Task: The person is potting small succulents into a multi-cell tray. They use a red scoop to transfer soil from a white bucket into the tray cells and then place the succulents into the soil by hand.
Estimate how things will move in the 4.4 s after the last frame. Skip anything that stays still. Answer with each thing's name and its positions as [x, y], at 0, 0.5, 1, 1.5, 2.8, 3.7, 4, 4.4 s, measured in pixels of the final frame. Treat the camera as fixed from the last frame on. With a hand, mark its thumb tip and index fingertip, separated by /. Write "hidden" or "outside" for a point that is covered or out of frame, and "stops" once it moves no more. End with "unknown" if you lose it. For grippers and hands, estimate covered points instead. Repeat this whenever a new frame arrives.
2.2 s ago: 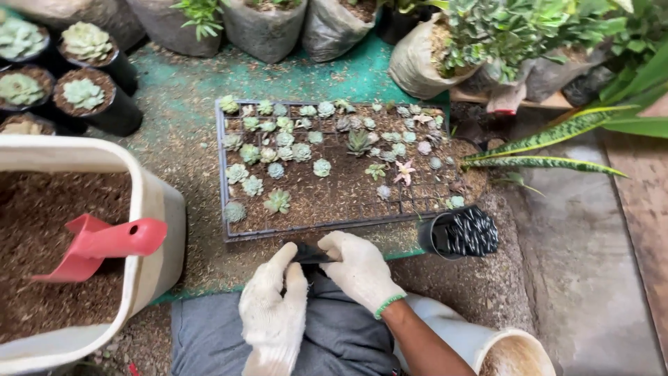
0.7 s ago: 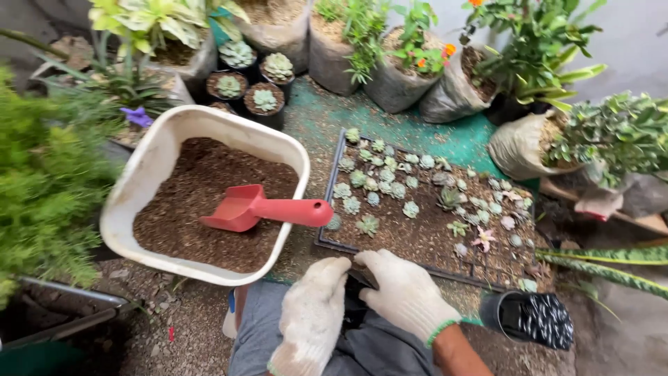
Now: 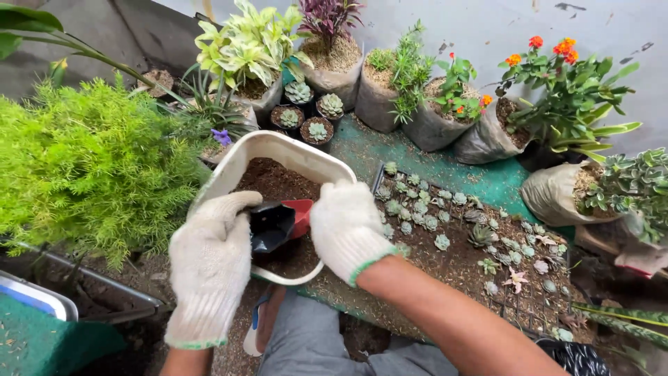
red plastic scoop: [300, 216] [292, 169] [292, 195] [286, 193] [352, 207] [301, 182] [293, 196] [286, 191]
small black plastic planting bag: [270, 230] [292, 249] [297, 255] [301, 255] [296, 238] [293, 245] [297, 243] [299, 241]
left hand: [237, 222]/[257, 198] [270, 235]/[291, 223] [272, 244]/[294, 230] [276, 240]/[297, 231] [276, 219]/[281, 214] [267, 234]/[286, 216] [269, 231]/[289, 216] [277, 229]/[291, 216]
right hand: [323, 230]/[328, 217] [313, 192]/[311, 197] [314, 200]/[325, 209] [306, 205]/[317, 208] [386, 236]/[395, 228] [335, 202]/[344, 199] [324, 204]/[325, 210] [310, 202]/[316, 208]

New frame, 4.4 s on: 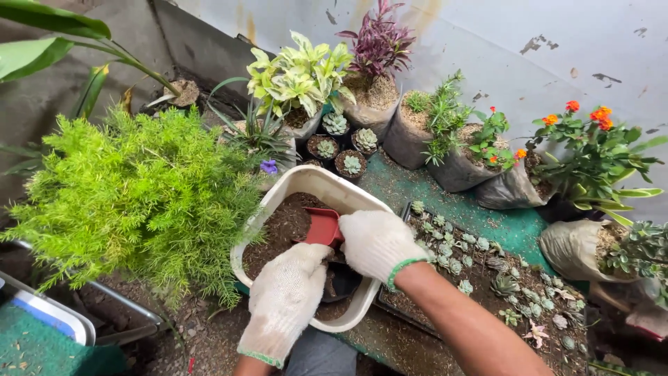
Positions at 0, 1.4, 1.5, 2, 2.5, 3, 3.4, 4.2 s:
red plastic scoop: [328, 228] [377, 269] [379, 264] [347, 258] [335, 220] [317, 229] [336, 220] [373, 256]
small black plastic planting bag: [339, 282] [330, 278] [329, 279] [331, 291] [337, 295] [338, 295] [340, 288] [329, 272]
left hand: [319, 268]/[330, 254] [313, 257]/[325, 247] [306, 264]/[322, 244] [305, 277]/[323, 262] [312, 283]/[334, 265] [327, 281]/[336, 279] [321, 277]/[334, 271] [304, 257]/[316, 254]
right hand: [352, 242]/[356, 247] [429, 292]/[419, 270] [431, 286]/[425, 266] [384, 254]/[378, 255] [368, 228]/[370, 231] [337, 250]/[343, 253] [357, 243]/[374, 247] [427, 276]/[425, 270]

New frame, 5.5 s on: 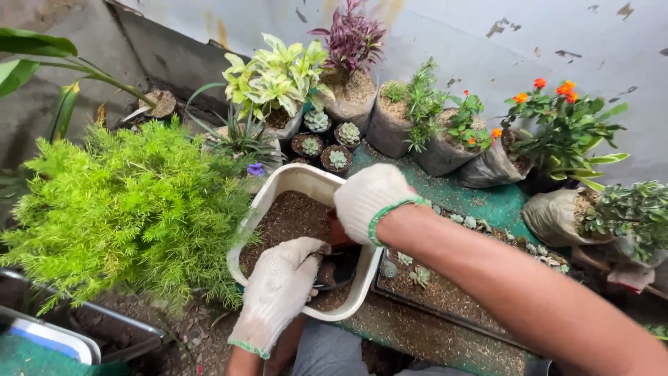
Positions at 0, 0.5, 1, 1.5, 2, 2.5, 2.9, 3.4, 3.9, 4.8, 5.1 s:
red plastic scoop: [338, 227] [340, 232] [318, 223] [312, 221] [342, 213] [373, 254] [375, 226] [357, 219] stops
small black plastic planting bag: [334, 270] [333, 270] [336, 272] [337, 277] [339, 271] [332, 282] [333, 266] [336, 276] [331, 270] [430, 326] [432, 331]
left hand: [307, 262]/[329, 248] [305, 261]/[326, 246] [309, 266]/[330, 269] [314, 266]/[326, 272] [309, 261]/[332, 261] [301, 256]/[322, 261] [304, 248]/[311, 233] [302, 248]/[316, 245] [297, 241]/[299, 230] [409, 312]/[404, 317] [413, 319]/[405, 320]
right hand: [358, 217]/[364, 215] [365, 231]/[379, 231] [338, 232]/[354, 244] [332, 237]/[344, 243] [373, 236]/[389, 235] [413, 276]/[415, 261] [406, 247]/[401, 233] [363, 276]/[346, 254] [346, 271]/[351, 264] [442, 346]/[446, 347] [443, 345]/[447, 349]

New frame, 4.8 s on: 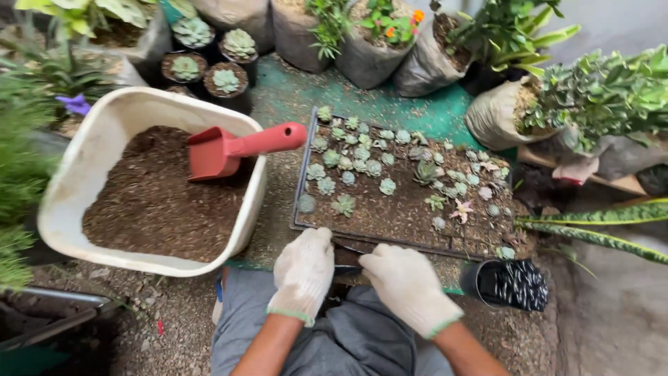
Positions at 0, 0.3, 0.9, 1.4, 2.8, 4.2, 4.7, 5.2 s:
red plastic scoop: [234, 148] [234, 148] [234, 148] [234, 148] [217, 197] [236, 190] [344, 209] [423, 279]
small black plastic planting bag: [348, 256] [354, 260] [360, 260] [351, 260] [351, 260] [351, 260] [351, 260] [359, 256]
left hand: [328, 245]/[325, 250] [338, 250]/[332, 252] [349, 241]/[342, 237] [149, 190]/[139, 188] [157, 178]/[150, 138] [133, 144]/[148, 116] [235, 175]/[234, 129] [342, 259]/[350, 251]
right hand: [366, 272]/[371, 272] [370, 270]/[375, 273] [372, 271]/[370, 253] [250, 166]/[254, 105] [237, 231]/[248, 202] [260, 226]/[257, 198] [372, 251]/[367, 218] [448, 320]/[440, 290]

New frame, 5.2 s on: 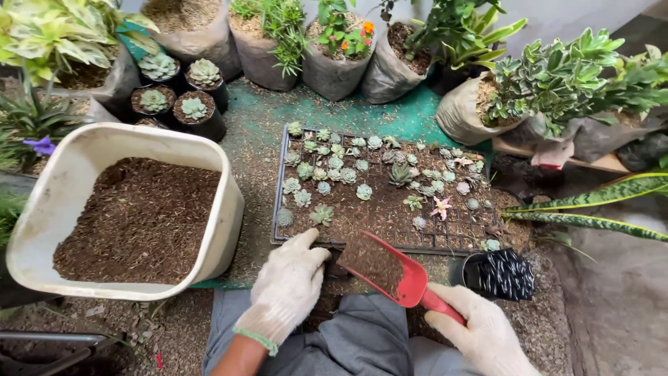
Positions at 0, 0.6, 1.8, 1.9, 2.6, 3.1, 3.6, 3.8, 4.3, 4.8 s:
red plastic scoop: [403, 279] [389, 293] [389, 287] [389, 286] [388, 264] [285, 193] [147, 204] [145, 235] [202, 225] [198, 231]
left hand: [318, 267]/[327, 258] [316, 273]/[324, 261] [327, 281]/[332, 259] [327, 281]/[332, 259] [333, 274]/[333, 261] [216, 256]/[225, 251] [120, 228]/[115, 224] [119, 233]/[117, 221] [89, 200]/[86, 166] [102, 200]/[98, 172]
right hand: [431, 317]/[422, 288] [415, 324]/[404, 298] [413, 318]/[418, 321] [413, 315]/[414, 313] [419, 290]/[436, 284] [324, 237]/[324, 206] [186, 218]/[195, 211] [178, 243]/[190, 246] [232, 264]/[236, 239] [226, 264]/[227, 241]

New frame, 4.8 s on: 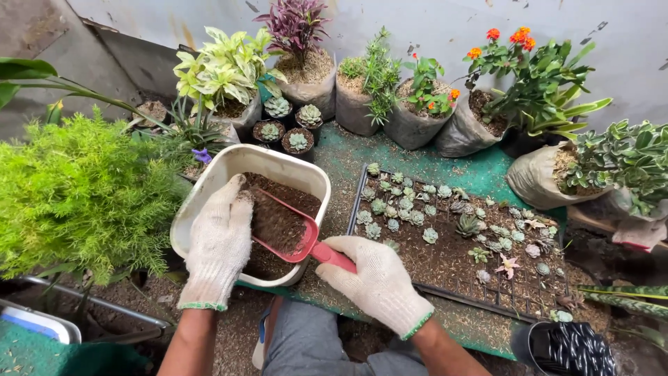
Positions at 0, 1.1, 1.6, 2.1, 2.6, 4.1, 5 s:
red plastic scoop: [301, 238] [403, 267] [465, 354] [458, 343] [452, 329] [258, 237] [258, 237]
small black plastic planting bag: [397, 300] [397, 300] [403, 302] [398, 304] [399, 296] [398, 295] [413, 299]
left hand: [240, 201]/[237, 180] [308, 236]/[305, 196] [391, 295]/[394, 273] [385, 300]/[389, 275] [397, 297]/[391, 274] [385, 286]/[379, 284] [402, 298]/[400, 295]
right hand: [322, 269]/[320, 251] [431, 305]/[429, 275] outside/[483, 366] [492, 373]/[476, 368] [483, 354]/[477, 348] [412, 238]/[411, 237] [416, 298]/[422, 299]

